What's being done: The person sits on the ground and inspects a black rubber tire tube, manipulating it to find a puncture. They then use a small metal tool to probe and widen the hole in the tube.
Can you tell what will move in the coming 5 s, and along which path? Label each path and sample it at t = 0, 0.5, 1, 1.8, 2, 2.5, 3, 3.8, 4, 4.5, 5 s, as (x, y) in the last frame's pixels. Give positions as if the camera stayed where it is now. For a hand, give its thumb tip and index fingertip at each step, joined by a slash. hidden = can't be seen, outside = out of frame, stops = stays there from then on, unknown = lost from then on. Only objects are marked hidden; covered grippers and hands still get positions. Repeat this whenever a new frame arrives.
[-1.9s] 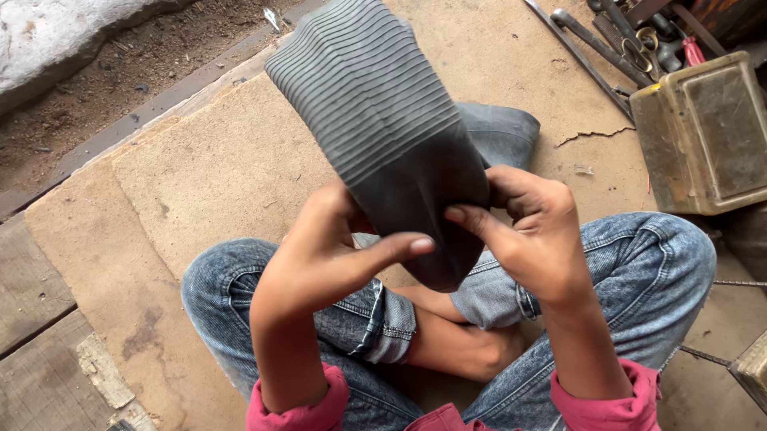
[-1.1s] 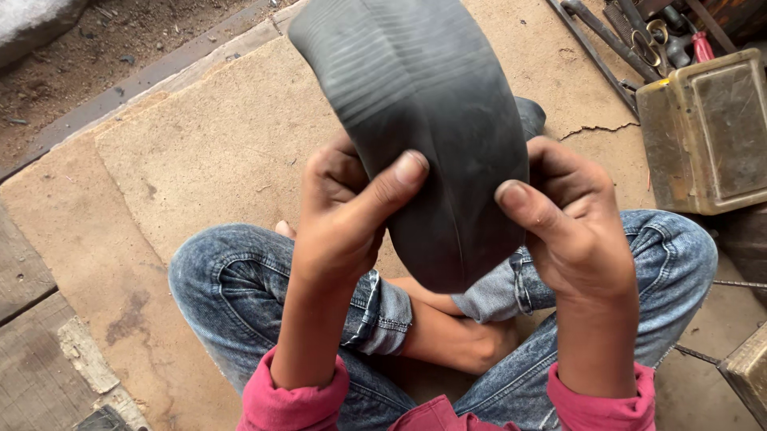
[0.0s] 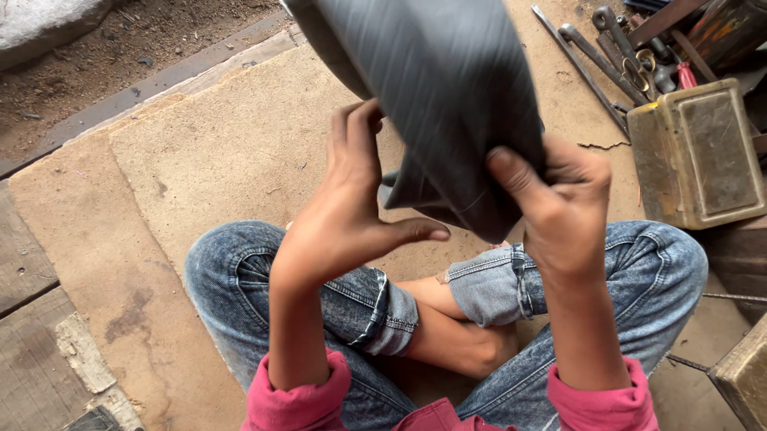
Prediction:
black rubber inner tube: (437, 102) (535, 124) (574, 86) (491, 146) (487, 143) (481, 149) (455, 167) (445, 170) (463, 172) (480, 147) (469, 138)
left hand: (450, 233)/(384, 92) (470, 151)/(479, 138) (488, 21)/(484, 13) (499, 169)/(479, 115) (489, 170)/(480, 134) (525, 219)/(526, 167) (435, 218)/(454, 163) (391, 146)/(437, 117) (459, 139)/(446, 101) (497, 154)/(448, 105) (487, 145)/(448, 107)
right hand: (495, 156)/(492, 133) (625, 20)/(639, 21) (572, 120)/(573, 149) (572, 145)/(554, 186) (562, 151)/(545, 177) (552, 216)/(515, 208) (517, 211)/(518, 175) (468, 243)/(482, 142) (483, 252)/(458, 184) (550, 148)/(515, 140) (498, 127)/(485, 102)

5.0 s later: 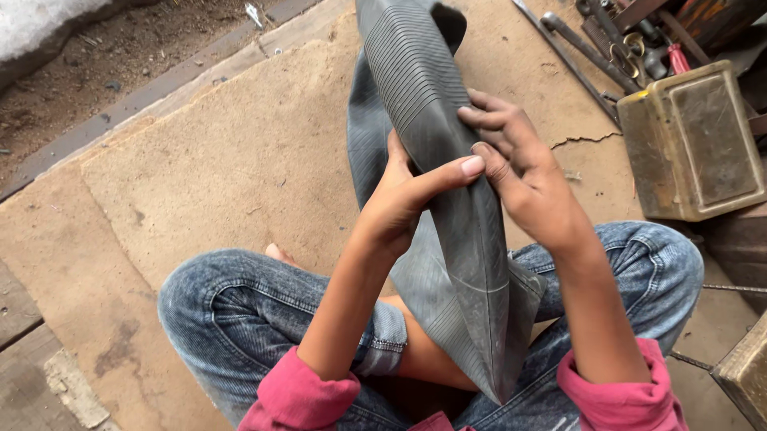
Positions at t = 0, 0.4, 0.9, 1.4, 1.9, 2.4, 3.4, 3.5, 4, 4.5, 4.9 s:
black rubber inner tube: (449, 156) (447, 152) (446, 151) (460, 158) (455, 152) (454, 147) (461, 161) (465, 165) (453, 148) (448, 149) (457, 157)
left hand: (467, 166)/(428, 118) (471, 160)/(420, 113) (471, 160)/(424, 118) (453, 168)/(417, 115) (446, 158)/(411, 117) (449, 153)/(422, 114) (440, 137)/(416, 123) (434, 133)/(417, 125) (453, 138)/(424, 126) (463, 142)/(426, 123) (482, 155)/(428, 121)
right hand: (479, 146)/(464, 116) (499, 134)/(487, 103) (476, 143)/(452, 128) (501, 150)/(473, 131) (499, 172)/(473, 178) (501, 160)/(473, 176) (484, 128)/(462, 131) (483, 134)/(461, 137) (488, 145)/(463, 146) (496, 146)/(470, 148) (508, 153)/(482, 148)

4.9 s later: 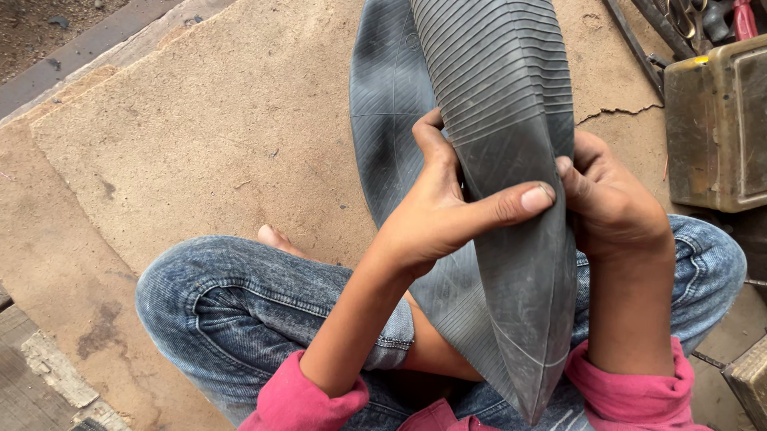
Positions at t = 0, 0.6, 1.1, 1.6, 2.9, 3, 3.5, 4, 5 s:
black rubber inner tube: (497, 162) (510, 171) (506, 172) (450, 182) (430, 138) (431, 137) (444, 162) (465, 174) (480, 165)
thin copper-colored pin tool: (665, 168) (665, 168) (665, 168) (665, 168) (665, 168) (665, 168) (665, 168) (648, 161) (559, 129)
left hand: (548, 190)/(462, 106) (559, 253)/(471, 101) (547, 254)/(462, 105) (426, 156)/(432, 118) (345, 113)/(400, 86) (347, 116)/(404, 86) (378, 131)/(438, 96) (449, 155)/(442, 133) (507, 182)/(443, 128)
right hand: (564, 161)/(525, 142) (585, 181)/(520, 146) (577, 217)/(512, 148) (607, 152)/(584, 139) (676, 196)/(670, 189) (676, 197)/(673, 191) (652, 192)/(662, 187) (637, 189)/(660, 188) (560, 129)/(571, 112)

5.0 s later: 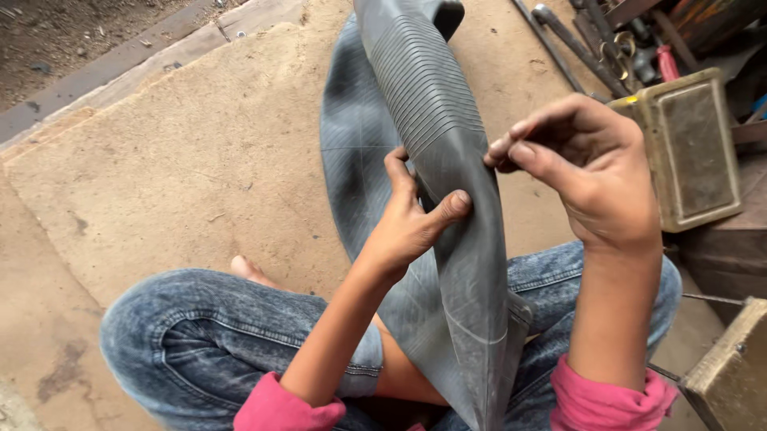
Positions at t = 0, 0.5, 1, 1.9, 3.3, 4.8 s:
black rubber inner tube: (449, 180) (453, 168) (460, 167) (472, 131) (426, 157) (428, 176)
thin copper-colored pin tool: (515, 146) (574, 140) (566, 147) (624, 230) (630, 242) hidden
left hand: (472, 195)/(416, 145) (487, 183)/(409, 142) (500, 184)/(409, 145) (582, 326)/(501, 168) (476, 199)/(465, 188) (487, 221)/(484, 220)
right hand: (515, 146)/(524, 131) (542, 125)/(555, 119) (543, 128)/(555, 126) (534, 153)/(544, 153) (576, 202)/(578, 201) (526, 193)/(529, 197)

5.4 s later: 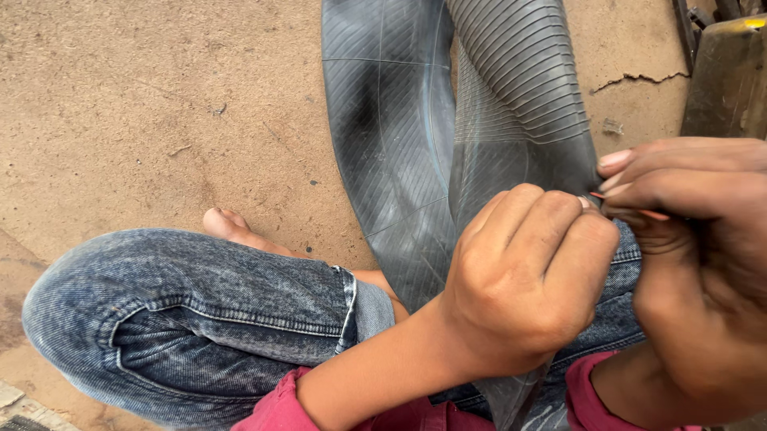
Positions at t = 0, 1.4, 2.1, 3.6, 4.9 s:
black rubber inner tube: (485, 150) (476, 155) (488, 175) (489, 179) (448, 142)
thin copper-colored pin tool: (635, 208) (567, 187) (605, 159) (597, 141) (540, 167)
left hand: (588, 241)/(586, 241) (567, 213)/(438, 128) (490, 127)/(471, 107) (477, 148)/(474, 116) (509, 185)/(507, 173)
right hand: (629, 191)/(635, 203) (574, 195)/(576, 174) (632, 148)/(635, 136) (625, 141)/(628, 141) (563, 158)/(564, 148)

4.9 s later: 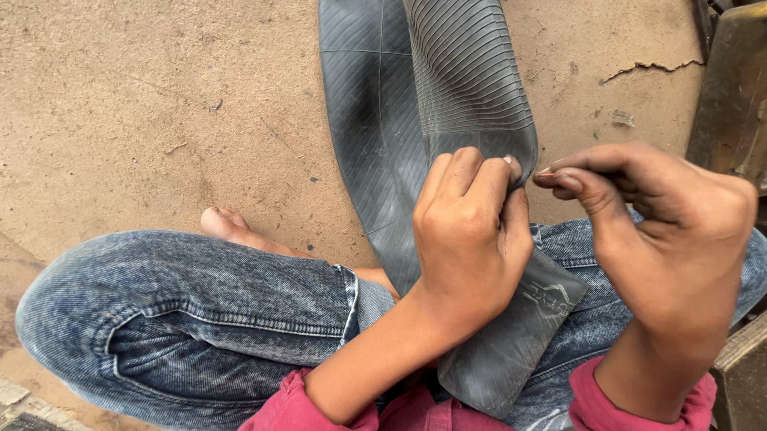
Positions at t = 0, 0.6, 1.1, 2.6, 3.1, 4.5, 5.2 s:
black rubber inner tube: (449, 144) (450, 145) (447, 156) (446, 161) (447, 163) (452, 164) (451, 168)
thin copper-colored pin tool: (545, 171) (541, 171) (547, 192) (548, 188) hidden (593, 219) (579, 214)
left hand: (513, 188)/(511, 176) (524, 190)/(519, 171) (529, 207)/(526, 205) (534, 203)/(532, 205) (536, 210)/(536, 206) (545, 208)/(537, 213) (546, 209)/(538, 217)
right hand: (570, 162)/(572, 151) (558, 167)/(574, 159) (563, 210)/(557, 189) (558, 204)/(562, 186) (547, 201)/(549, 188) (578, 215)/(587, 201) (563, 215)/(572, 205)

